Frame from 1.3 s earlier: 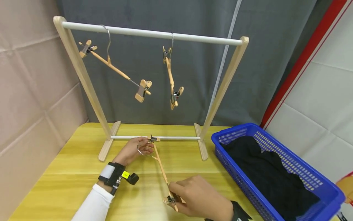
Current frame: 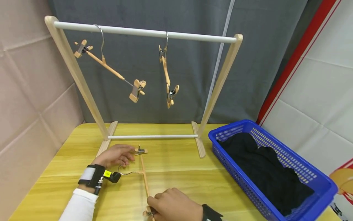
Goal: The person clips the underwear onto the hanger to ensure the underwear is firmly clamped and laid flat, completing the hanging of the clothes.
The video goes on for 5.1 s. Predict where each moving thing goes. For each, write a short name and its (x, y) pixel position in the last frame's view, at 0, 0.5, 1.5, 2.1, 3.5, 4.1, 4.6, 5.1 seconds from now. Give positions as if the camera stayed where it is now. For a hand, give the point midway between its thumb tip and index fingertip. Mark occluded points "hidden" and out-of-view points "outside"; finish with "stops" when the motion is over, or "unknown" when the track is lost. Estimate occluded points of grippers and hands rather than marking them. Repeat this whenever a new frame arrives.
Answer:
wooden clip hanger: (145, 175) (138, 174) (137, 175) (139, 174) (155, 169) stops
black underwear: (265, 171) (265, 171) (265, 171) (265, 171) (265, 171) (265, 171) (265, 171) (249, 154)
left hand: (134, 151) (130, 161) (115, 171) (119, 167) (221, 134) (228, 138) (229, 139) (231, 139)
right hand: (154, 215) (140, 218) outside outside (192, 180) (226, 164) (249, 155) (263, 151)

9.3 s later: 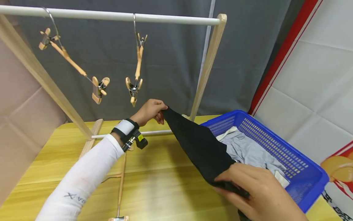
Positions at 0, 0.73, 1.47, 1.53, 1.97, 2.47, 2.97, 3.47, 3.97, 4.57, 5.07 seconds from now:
black underwear: (203, 150) (195, 154) (172, 171) (171, 172) (170, 174) (167, 175) (160, 181) (157, 182) stops
left hand: (166, 111) (158, 114) (145, 136) (143, 137) (141, 143) (140, 146) (139, 144) (135, 143) (125, 146) stops
right hand: (220, 190) (195, 199) outside outside outside outside (146, 141) (140, 145) stops

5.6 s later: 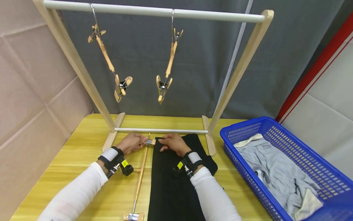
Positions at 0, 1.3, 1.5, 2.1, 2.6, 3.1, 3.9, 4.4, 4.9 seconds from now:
wooden clip hanger: (142, 172) (141, 170) (141, 170) (141, 171) (142, 171) (143, 166) (149, 160) (150, 160) (151, 158)
black underwear: (173, 183) (178, 169) (178, 169) (178, 169) (178, 171) (181, 171) stops
left hand: (147, 142) (144, 141) (142, 141) (134, 168) (135, 214) (129, 205) (129, 187) stops
right hand: (160, 140) (154, 165) (149, 185) (147, 208) (150, 210) (150, 206) (143, 200) (142, 195) (142, 196)

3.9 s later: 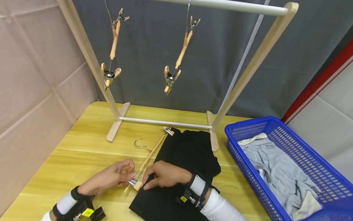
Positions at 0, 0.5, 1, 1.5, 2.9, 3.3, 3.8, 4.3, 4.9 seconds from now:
black underwear: (183, 165) (184, 164) (184, 163) (183, 162) (179, 171) (179, 171) (174, 181) (175, 183) hidden
left hand: (132, 177) (132, 175) (132, 175) (133, 175) (132, 173) (135, 174) (146, 176) (148, 185) unknown
right hand: (145, 190) (145, 185) (144, 185) (143, 179) (140, 199) (133, 199) (154, 154) (155, 161) unknown

